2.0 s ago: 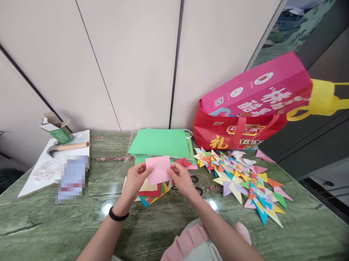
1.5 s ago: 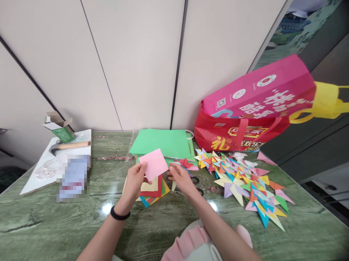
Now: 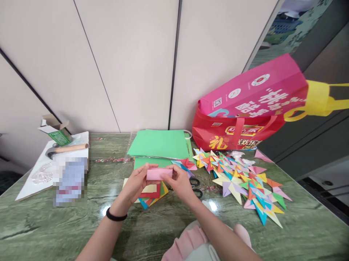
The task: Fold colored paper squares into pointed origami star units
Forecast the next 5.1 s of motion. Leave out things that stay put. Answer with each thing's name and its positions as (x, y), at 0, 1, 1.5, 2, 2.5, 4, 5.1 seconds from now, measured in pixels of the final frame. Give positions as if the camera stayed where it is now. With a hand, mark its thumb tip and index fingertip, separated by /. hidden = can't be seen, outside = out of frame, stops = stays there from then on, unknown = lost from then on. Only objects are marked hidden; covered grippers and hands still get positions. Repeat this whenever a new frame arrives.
left hand: (152, 165)/(158, 166) (159, 172)/(158, 167) (158, 172)/(159, 169) (157, 172)/(159, 169) (158, 172)/(159, 169) (161, 175)/(165, 172) (158, 171)/(160, 168)

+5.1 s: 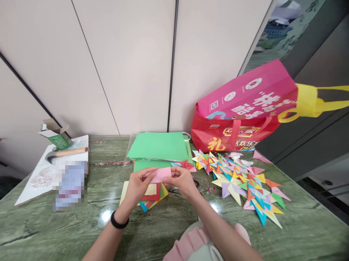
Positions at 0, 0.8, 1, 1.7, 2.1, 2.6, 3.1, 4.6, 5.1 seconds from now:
left hand: (157, 173)/(159, 170) (158, 175)/(160, 173) (159, 177)/(157, 166) (161, 180)/(158, 174) (158, 179)/(156, 174) (158, 177)/(157, 170) (157, 176)/(156, 171) (155, 171)/(154, 169) (158, 173)/(158, 167)
right hand: (163, 181)/(165, 173) (163, 181)/(160, 177) (163, 179)/(161, 174) (164, 178)/(162, 172) (166, 176)/(164, 171) (164, 179)/(165, 170) (165, 174)/(168, 165) (159, 190)/(161, 180) (159, 182)/(161, 183)

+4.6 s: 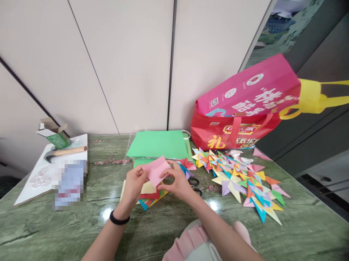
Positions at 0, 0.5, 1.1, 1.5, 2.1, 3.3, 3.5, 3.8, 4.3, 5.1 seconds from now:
pink paper square: (157, 170) (159, 168) (164, 167) stops
left hand: (154, 170)/(153, 168) (157, 172)/(157, 166) (161, 176)/(161, 169) (162, 175)/(162, 170) (161, 174)/(160, 169) (162, 176)/(161, 172) (162, 178)/(163, 172) (161, 181)/(164, 174) (162, 178)/(164, 172) (164, 176)/(163, 169)
right hand: (159, 188)/(160, 178) (159, 181)/(160, 181) (162, 174)/(164, 175) (162, 175)/(166, 174) (162, 175)/(166, 173) (163, 174)/(167, 175) (162, 176)/(166, 176) (160, 178)/(164, 178) (161, 178)/(164, 172) (164, 177)/(168, 164)

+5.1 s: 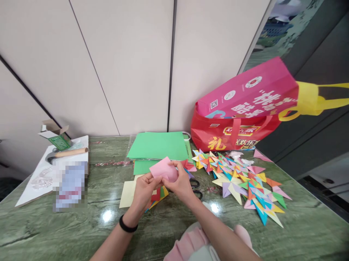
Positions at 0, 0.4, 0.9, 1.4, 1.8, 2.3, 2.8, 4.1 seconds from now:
pink paper square: (164, 170) (160, 167) (161, 191) (156, 191) (157, 190) (161, 187) (162, 187) (163, 192)
left hand: (165, 177)/(164, 171) (161, 174)/(160, 168) (159, 190)/(158, 190) (159, 178)/(157, 180) (158, 175)/(157, 180) (162, 177)/(160, 184) (162, 178)/(161, 185) (167, 186)/(159, 192)
right hand: (165, 178)/(169, 165) (166, 177)/(171, 164) (167, 171)/(169, 163) (161, 181)/(158, 179) (160, 182)/(161, 181) (164, 178)/(166, 176) (164, 178)/(166, 176) (163, 177)/(162, 178)

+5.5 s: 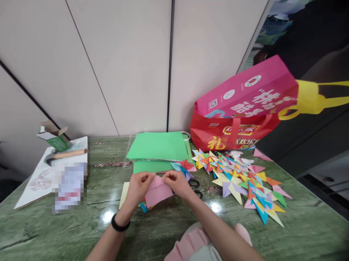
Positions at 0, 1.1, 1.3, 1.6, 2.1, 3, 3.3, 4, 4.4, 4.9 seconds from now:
pink paper square: (158, 191) (160, 180) (162, 177) (162, 177) (161, 169) (163, 165) (163, 165) (162, 168) (163, 167) (164, 166)
left hand: (155, 174)/(153, 182) (158, 175)/(155, 182) (157, 175)/(156, 175) (156, 176)/(155, 165) (159, 179)/(159, 176) (160, 176)/(160, 173) (161, 176)/(161, 173) (161, 176)/(160, 174) (160, 175)/(160, 175) (160, 176)/(161, 169)
right hand: (164, 179)/(164, 183) (165, 173)/(167, 169) (166, 172)/(168, 171) (165, 173)/(165, 173) (162, 179)/(163, 177) (164, 173)/(166, 175) (165, 173)/(167, 174) (164, 174)/(166, 174) (165, 173)/(167, 174) (166, 172)/(168, 173)

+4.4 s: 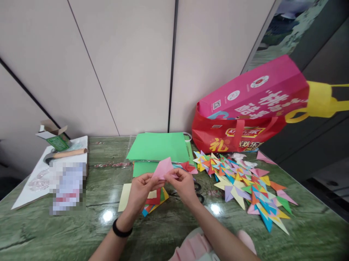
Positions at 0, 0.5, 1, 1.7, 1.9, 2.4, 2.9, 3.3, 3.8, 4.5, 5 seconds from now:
left hand: (161, 178)/(161, 177) (161, 179)/(162, 171) (160, 178)/(162, 174) (163, 180)/(162, 172) (162, 179)/(162, 175) (164, 180)/(163, 177) (164, 180)/(162, 177) (164, 180)/(161, 176) (165, 186)/(164, 175) (162, 182)/(162, 171) (161, 179)/(162, 174)
right hand: (166, 175)/(168, 176) (167, 174)/(169, 175) (167, 174)/(168, 176) (166, 176)/(169, 176) (165, 176)/(171, 171) (165, 177)/(171, 165) (166, 178)/(167, 169) (165, 177)/(167, 170) (166, 176)/(168, 169) stops

